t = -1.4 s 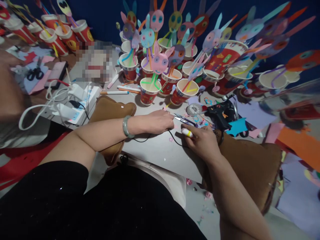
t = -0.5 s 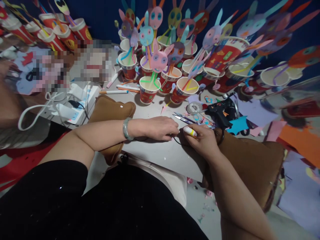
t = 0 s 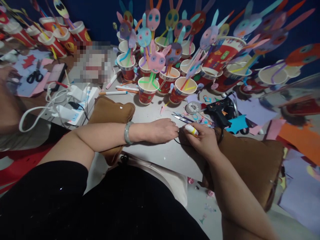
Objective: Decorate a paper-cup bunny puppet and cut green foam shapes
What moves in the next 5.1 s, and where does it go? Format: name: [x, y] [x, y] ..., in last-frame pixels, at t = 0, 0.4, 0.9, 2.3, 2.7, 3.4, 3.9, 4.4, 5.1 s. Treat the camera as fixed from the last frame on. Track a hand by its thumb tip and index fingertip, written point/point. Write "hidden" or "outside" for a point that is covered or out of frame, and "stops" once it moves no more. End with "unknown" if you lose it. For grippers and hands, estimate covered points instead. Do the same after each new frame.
yellow glue stick: [192, 130] [199, 128] [201, 128] [199, 122] [197, 127] [193, 126] [191, 125] [189, 128] [190, 126]
left hand: [173, 136]/[169, 137] [171, 137]/[170, 139] [183, 127]/[179, 128] [173, 139]/[176, 133] [174, 141]/[179, 129] [173, 142]/[176, 132] [173, 143]/[176, 133] stops
right hand: [186, 130]/[184, 131] [187, 126]/[186, 128] [185, 129]/[184, 130] [193, 124]/[197, 120] [189, 126]/[191, 124] [185, 126]/[186, 126] [185, 125]/[186, 123] [180, 129]/[180, 127] [183, 127]/[184, 125]

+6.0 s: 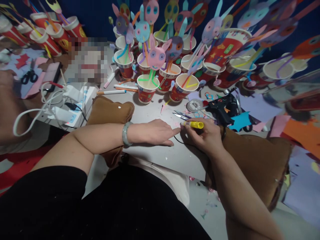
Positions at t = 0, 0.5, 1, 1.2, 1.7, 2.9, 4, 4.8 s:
small pink paper cutout: hidden [181, 129] [181, 128] [181, 128] [178, 125] [176, 124] hidden hidden
left hand: [173, 144]/[178, 131] [172, 144]/[178, 131] [172, 144]/[179, 131] [172, 144]/[179, 130] [174, 139]/[172, 129] stops

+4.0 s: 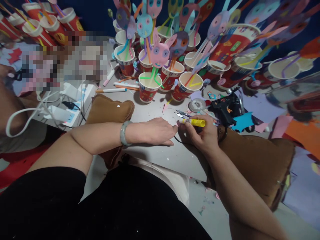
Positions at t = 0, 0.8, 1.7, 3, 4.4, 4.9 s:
yellow glue stick: [194, 122] [194, 124] [192, 122] [193, 124] [213, 114] [214, 109]
left hand: [172, 144]/[175, 129] [172, 143]/[175, 128] [172, 143]/[174, 129] [172, 143]/[174, 129] [174, 129]/[169, 130] [174, 127]/[171, 127]
right hand: [185, 124]/[188, 120] [185, 124]/[188, 122] [184, 124]/[187, 121] [184, 124]/[189, 122] [198, 119]/[201, 116] [184, 125]/[185, 125]

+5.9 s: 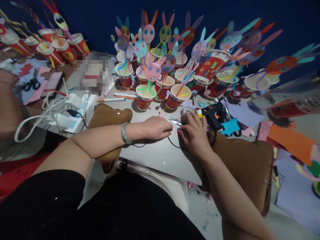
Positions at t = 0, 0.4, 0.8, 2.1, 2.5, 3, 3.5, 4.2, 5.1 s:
small pink paper cutout: hidden hidden [178, 133] [180, 132] [179, 132] [176, 133] [174, 134] hidden [184, 127]
left hand: [170, 132]/[167, 133] [171, 132]/[169, 133] [172, 131]/[170, 130] [179, 132]/[179, 132] [178, 133]/[174, 131] [172, 132]/[172, 131] [172, 131]/[171, 131] [178, 112]/[174, 111] [150, 105]/[150, 85]
right hand: [179, 129]/[179, 130] [179, 130]/[178, 132] [182, 130]/[182, 130] [181, 131]/[185, 133] [185, 130]/[186, 129] [178, 134]/[181, 136] [175, 135]/[178, 135] [181, 131]/[183, 133] [185, 128]/[185, 130]

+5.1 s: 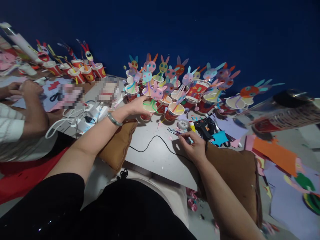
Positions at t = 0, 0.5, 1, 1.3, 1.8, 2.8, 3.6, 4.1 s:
pink bunny paper cup with green straws: [150, 107] [171, 126] [181, 128] stops
small pink paper cutout: [178, 135] [185, 134] [194, 135] [191, 134] [189, 135] [190, 136] stops
left hand: [151, 116]/[152, 101] [170, 137]/[172, 118] [186, 139]/[181, 123] [186, 137]/[180, 122] [186, 138]/[180, 123] stops
right hand: [180, 136]/[180, 138] [186, 134]/[188, 135] [197, 135]/[198, 136] [193, 134]/[195, 137] [192, 133]/[193, 137] [190, 134]/[195, 133] [191, 133]/[192, 136] [191, 133]/[191, 135]

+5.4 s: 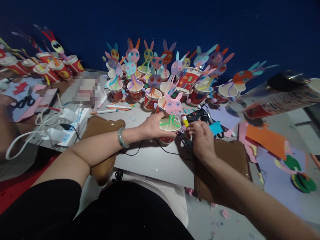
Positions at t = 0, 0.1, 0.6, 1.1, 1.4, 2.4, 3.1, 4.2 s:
pink bunny paper cup with green straws: [170, 125] [170, 124] [169, 121] [181, 118] [228, 108] [222, 113] [220, 113] [216, 113]
small pink paper cutout: [183, 129] [183, 128] [199, 124] [222, 118] [245, 112] [244, 114] [242, 115] [236, 114]
left hand: [177, 135]/[171, 118] [176, 134]/[171, 117] [177, 132]/[171, 112] [176, 122]/[172, 106] [161, 133]/[162, 132] [161, 135]/[161, 133] [161, 134]/[160, 134] [173, 132]/[168, 128]
right hand: [203, 117]/[197, 122] [220, 109]/[212, 116] [174, 139]/[181, 106] [174, 137]/[190, 103] [215, 119]/[244, 94] [214, 119]/[235, 99] [212, 120]/[229, 102] [209, 121]/[222, 100]

